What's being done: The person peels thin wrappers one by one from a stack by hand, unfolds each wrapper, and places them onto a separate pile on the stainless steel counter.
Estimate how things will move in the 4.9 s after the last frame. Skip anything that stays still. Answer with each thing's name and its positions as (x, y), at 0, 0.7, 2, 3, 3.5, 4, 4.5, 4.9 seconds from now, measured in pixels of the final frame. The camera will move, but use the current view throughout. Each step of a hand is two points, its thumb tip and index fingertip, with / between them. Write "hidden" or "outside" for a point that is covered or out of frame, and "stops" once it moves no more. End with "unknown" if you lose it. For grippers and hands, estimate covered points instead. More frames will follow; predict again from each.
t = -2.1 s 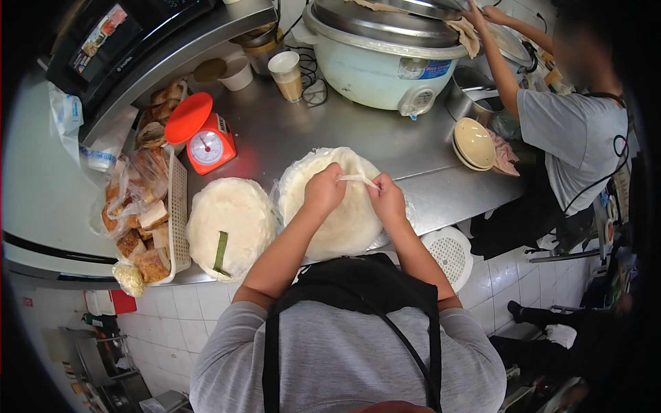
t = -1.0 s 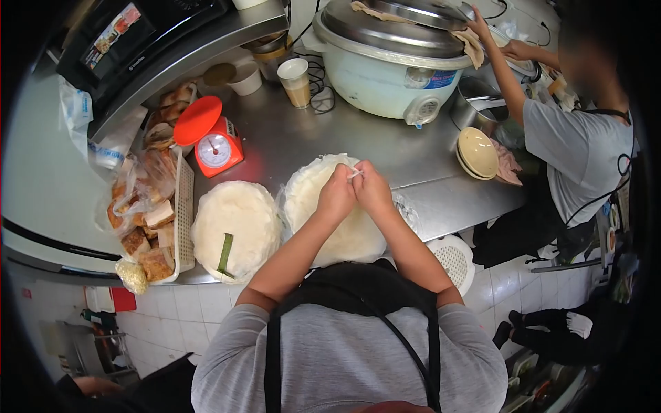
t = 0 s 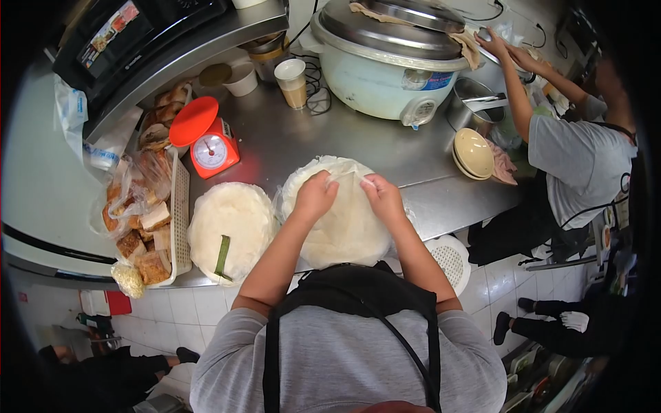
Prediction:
thin translucent round wrapper: (347, 217) (347, 215) (341, 209) (192, 236) (222, 264) (210, 212) (231, 234) (234, 232)
bunch of stuck-together round wrappers: (347, 222) (347, 220) (348, 215) (340, 219) (325, 219) (325, 219) (325, 219) (347, 218)
left hand: (334, 182)/(329, 179) (332, 176)/(329, 171) (329, 177)/(325, 175) (148, 219)/(151, 223) (162, 244)/(162, 244) (182, 256)/(184, 248) (208, 280)/(210, 272) (307, 261)/(310, 245)
right hand: (362, 183)/(366, 180) (364, 180)/(367, 176) (373, 176)/(377, 174) (369, 178)/(380, 170) (221, 235)/(206, 221) (250, 219)/(231, 215) (263, 254)/(251, 246) (406, 206)/(410, 211)

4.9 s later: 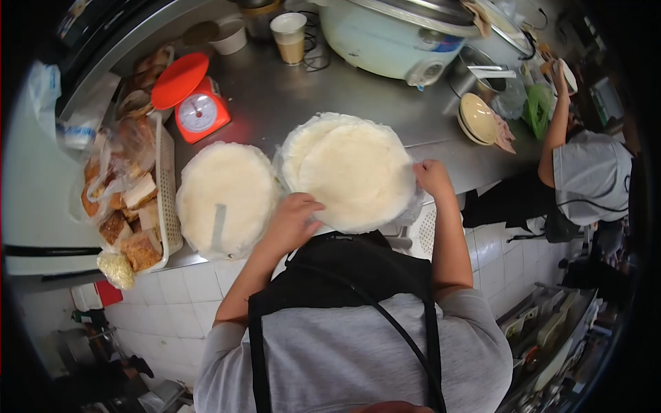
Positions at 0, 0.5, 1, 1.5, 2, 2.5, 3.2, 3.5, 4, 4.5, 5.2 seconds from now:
bunch of stuck-together round wrappers: (358, 178) (366, 173) (361, 172) (365, 173) (362, 174) (356, 174) (355, 175) (353, 173) (352, 174) (340, 173) (386, 163)
left hand: (318, 226)/(321, 208) (373, 206)/(374, 197) (394, 160)/(390, 159) (384, 162)/(386, 164) (379, 164)/(383, 166) (369, 166)/(370, 166) (365, 175)/(362, 168) (369, 173)/(372, 159) (350, 155)/(352, 157) (335, 141)/(336, 146) (403, 141)/(399, 145)
right hand: (415, 167)/(418, 172) (411, 185)/(411, 187) (398, 195)/(401, 197) (398, 182)/(399, 180) (389, 172)/(388, 169) (380, 181)/(382, 182) (382, 177)/(385, 178) (382, 163)/(383, 159) (381, 169)/(381, 167) (360, 188)/(363, 161) (423, 150)/(390, 148)

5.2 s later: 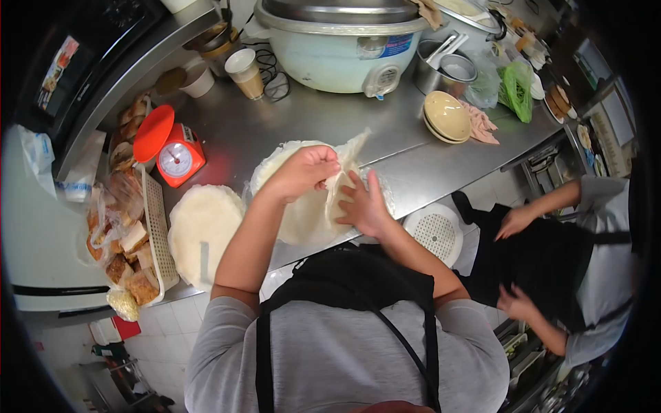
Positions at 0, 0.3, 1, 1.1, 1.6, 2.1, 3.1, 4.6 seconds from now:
bunch of stuck-together round wrappers: (322, 193) (292, 172) (305, 182) (303, 182) (300, 186) stops
left hand: (340, 167)/(337, 171) (343, 150)/(342, 151) (338, 192)/(337, 192) (340, 196)/(337, 196) (332, 194)/(323, 197) (339, 196)/(334, 197) (328, 183)/(323, 188) (323, 182)/(317, 180)
right hand: (372, 168)/(344, 170) (329, 137)/(301, 146) (347, 182)/(345, 188) (344, 182)/(344, 187) (340, 196)/(343, 197) (340, 184)/(339, 181) (338, 188)/(335, 191) (337, 179)/(343, 176)

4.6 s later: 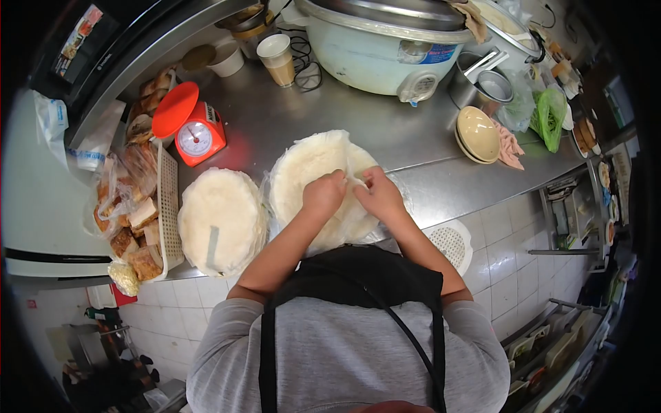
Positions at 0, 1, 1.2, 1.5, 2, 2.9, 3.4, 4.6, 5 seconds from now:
thin translucent round wrapper: hidden hidden hidden hidden (314, 220) (292, 223) (288, 228) (294, 221) (286, 229)
bunch of stuck-together round wrappers: (320, 189) (318, 191) (319, 186) (308, 144) (313, 210) (296, 219) (293, 223) (298, 219) (290, 226)
left hand: (345, 184)/(340, 180) (341, 179)/(337, 167) (329, 189)/(320, 178) (297, 152)/(296, 146) (317, 228)/(318, 221) (280, 248)/(266, 234) (277, 246)/(267, 235) (265, 220)/(255, 215) (255, 220)/(246, 218)
right hand: (361, 184)/(368, 181) (353, 178)/(363, 181) (340, 159)/(346, 164) (349, 155)/(351, 159) (325, 236)/(311, 207) (280, 244)/(275, 241) (263, 234)/(262, 229) (271, 222)/(270, 208) (277, 207)/(281, 202)

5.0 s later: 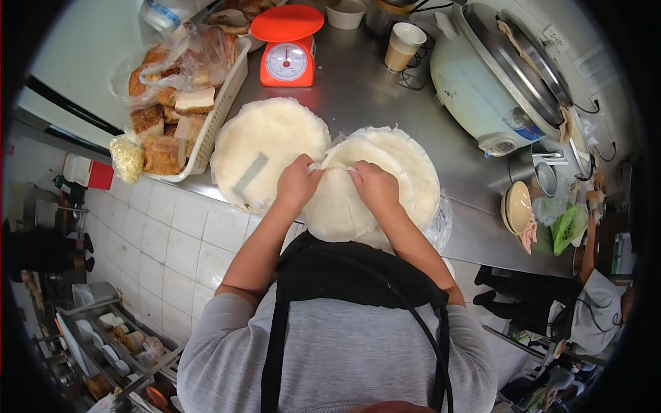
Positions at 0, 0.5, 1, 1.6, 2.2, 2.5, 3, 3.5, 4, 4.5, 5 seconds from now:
thin translucent round wrapper: (347, 196) (351, 195) (344, 189) (360, 196) (361, 192) (362, 190) (360, 190) (357, 190) (359, 191) (356, 185) (355, 181)
left hand: (320, 172)/(310, 165) (339, 164)/(332, 153) (323, 158)/(314, 150) (346, 164)/(345, 151) (343, 159)/(337, 154) (349, 158)/(346, 156) (351, 157)/(342, 159) (342, 152)/(335, 152) (359, 151)/(356, 145) (355, 144)/(349, 146) (350, 135)/(347, 137)
right hand: (352, 173)/(358, 169) (340, 167)/(348, 155) (367, 161)/(370, 159) (356, 170)/(367, 153) (377, 160)/(380, 158) (378, 163)/(387, 156) (356, 162)/(357, 153) (369, 154)/(368, 152) (361, 157)/(369, 152) (372, 153)/(377, 153) (381, 145)/(382, 145)

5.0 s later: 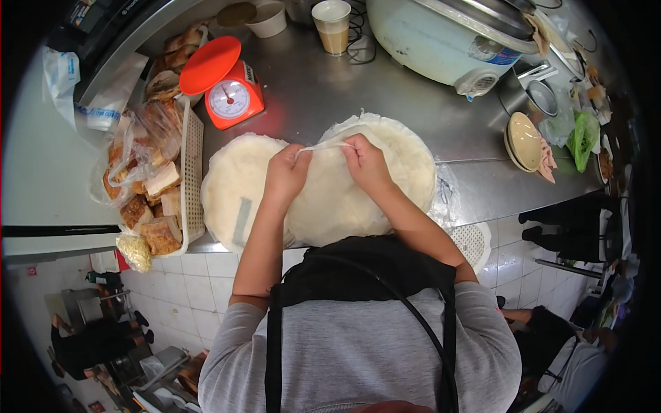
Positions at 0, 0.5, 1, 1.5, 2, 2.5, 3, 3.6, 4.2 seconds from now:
thin translucent round wrapper: (333, 194) (342, 197) (341, 193) (361, 170) (359, 176) (405, 160) (475, 148) (524, 145) (539, 187)
bunch of stuck-together round wrappers: (337, 198) (343, 200) (340, 196) (352, 178) (349, 180) (368, 170) (388, 151) (377, 173) (379, 172)
left hand: (308, 152)/(308, 153) (330, 154)/(331, 143) (321, 141)/(315, 142) (333, 144)/(331, 139) (344, 147)/(342, 139) (338, 123)/(336, 126) (340, 111)/(343, 112) (332, 144)/(333, 146) (454, 177)/(427, 124)
right hand: (344, 147)/(346, 145) (351, 153)/(351, 149) (360, 147)/(368, 145) (389, 151)/(390, 139) (370, 126)/(375, 128) (435, 126)/(436, 129) (510, 135)/(508, 138) (554, 128)/(554, 132) (549, 149)/(554, 147)

